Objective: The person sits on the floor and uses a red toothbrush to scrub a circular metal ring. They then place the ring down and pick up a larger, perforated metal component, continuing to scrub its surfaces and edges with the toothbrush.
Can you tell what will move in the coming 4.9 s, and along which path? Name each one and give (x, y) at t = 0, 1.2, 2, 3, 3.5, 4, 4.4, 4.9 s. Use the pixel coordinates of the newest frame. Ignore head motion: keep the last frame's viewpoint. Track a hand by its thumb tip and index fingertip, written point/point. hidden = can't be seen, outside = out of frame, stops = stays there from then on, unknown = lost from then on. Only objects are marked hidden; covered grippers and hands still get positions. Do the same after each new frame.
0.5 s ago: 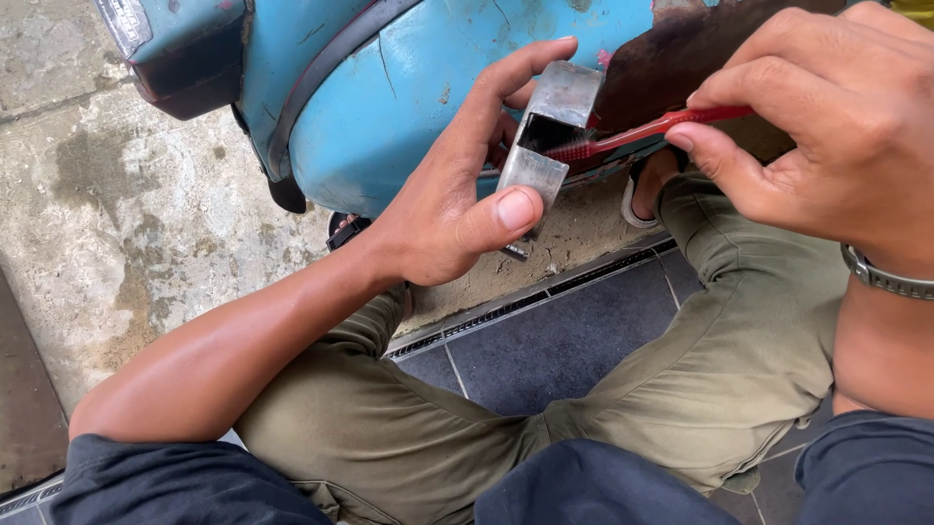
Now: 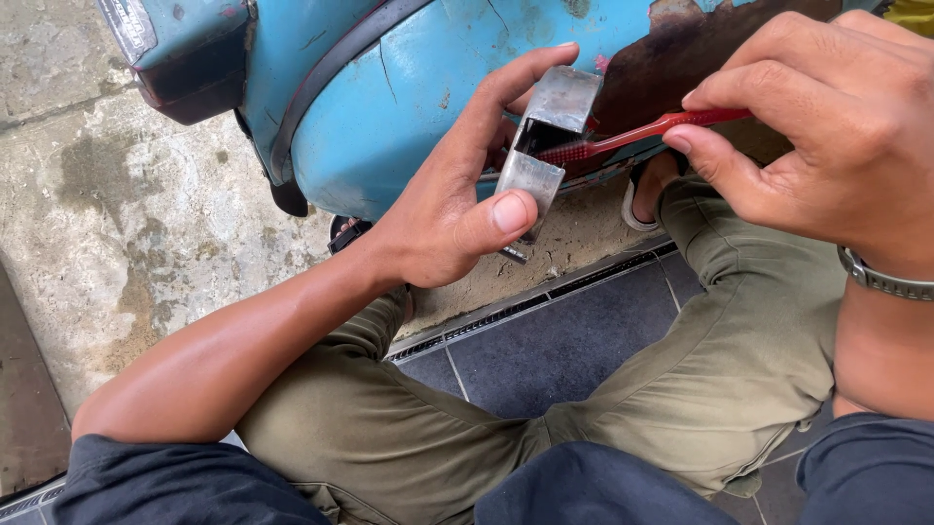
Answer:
left hand: (532, 204)/(559, 55) (520, 202)/(566, 57) (507, 193)/(562, 55) (499, 198)/(567, 51) stops

